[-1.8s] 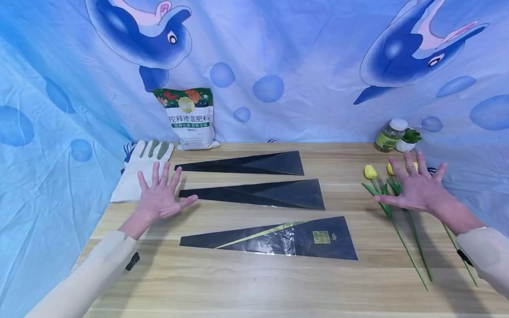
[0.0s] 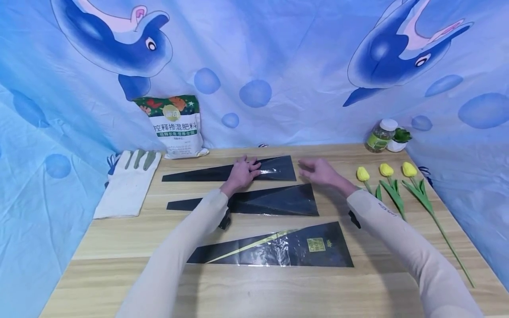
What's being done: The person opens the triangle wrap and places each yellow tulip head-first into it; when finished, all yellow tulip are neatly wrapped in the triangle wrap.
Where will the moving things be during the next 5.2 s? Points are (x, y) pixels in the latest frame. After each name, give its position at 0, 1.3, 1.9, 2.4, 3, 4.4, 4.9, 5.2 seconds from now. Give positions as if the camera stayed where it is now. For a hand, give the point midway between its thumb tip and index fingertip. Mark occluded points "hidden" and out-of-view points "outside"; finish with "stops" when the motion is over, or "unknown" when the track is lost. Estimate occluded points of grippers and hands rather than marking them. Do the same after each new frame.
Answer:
right hand: (296, 166) (293, 159) (293, 160) (292, 162) (290, 162) (285, 148) (292, 151) (320, 156)

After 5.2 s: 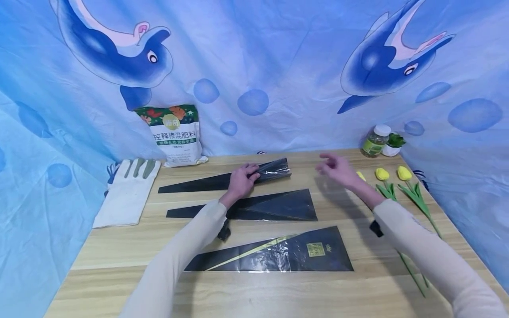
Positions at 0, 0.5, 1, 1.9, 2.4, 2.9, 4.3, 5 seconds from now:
yellow tulip: (377, 212) (377, 212) (377, 212) (382, 221) (380, 213) (375, 187) (359, 150) (332, 154)
right hand: (317, 161) (373, 193) (384, 213) (377, 214) (374, 206) (370, 180) (360, 144) (332, 149)

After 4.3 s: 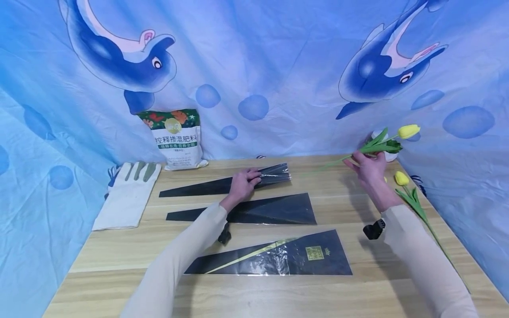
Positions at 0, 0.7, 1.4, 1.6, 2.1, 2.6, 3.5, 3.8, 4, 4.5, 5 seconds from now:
yellow tulip: (356, 154) (331, 158) (318, 162) (315, 162) (311, 163) (307, 164) (295, 169) (292, 171) (293, 170) (291, 171) (286, 172)
right hand: (358, 149) (331, 154) (317, 159) (317, 159) (318, 156) (321, 156) (306, 163) (304, 163) (308, 162) (308, 164) (304, 166)

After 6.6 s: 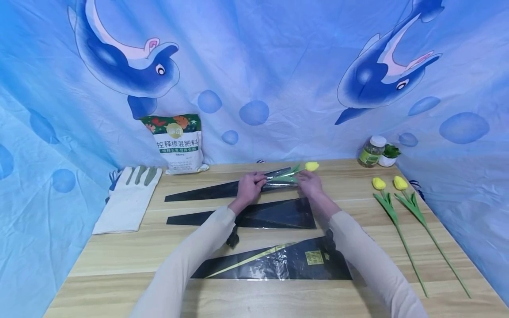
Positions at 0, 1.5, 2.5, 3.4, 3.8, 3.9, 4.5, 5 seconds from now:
yellow tulip: (274, 178) (272, 182) (260, 185) (247, 186) stops
left hand: (262, 179) (263, 180) (264, 179) (267, 178) (265, 177) (265, 176) (269, 201) (279, 215)
right hand: (294, 176) (314, 171) (297, 178) (291, 174) (289, 173) (289, 172) (307, 180) (312, 196)

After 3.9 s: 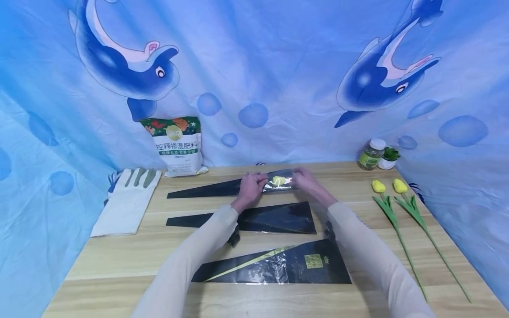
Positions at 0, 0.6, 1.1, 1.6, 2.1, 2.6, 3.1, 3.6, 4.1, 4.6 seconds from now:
left hand: (264, 179) (269, 204) (279, 218) (281, 216) (280, 214) (280, 212) (280, 211) (280, 209) (279, 206) (277, 205)
right hand: (289, 175) (307, 182) (312, 198) (315, 200) (315, 200) (314, 201) (310, 201) (309, 200) (309, 200) (312, 195)

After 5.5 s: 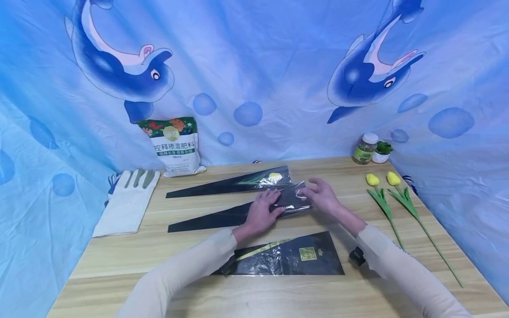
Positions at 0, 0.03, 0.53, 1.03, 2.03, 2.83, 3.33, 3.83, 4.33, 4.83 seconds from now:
yellow tulip: (390, 219) (390, 219) (390, 219) (390, 219) (390, 219) (387, 216) (385, 215) (377, 197) (378, 181) (378, 173)
right hand: (304, 185) (304, 185) (305, 185) (322, 184) unknown

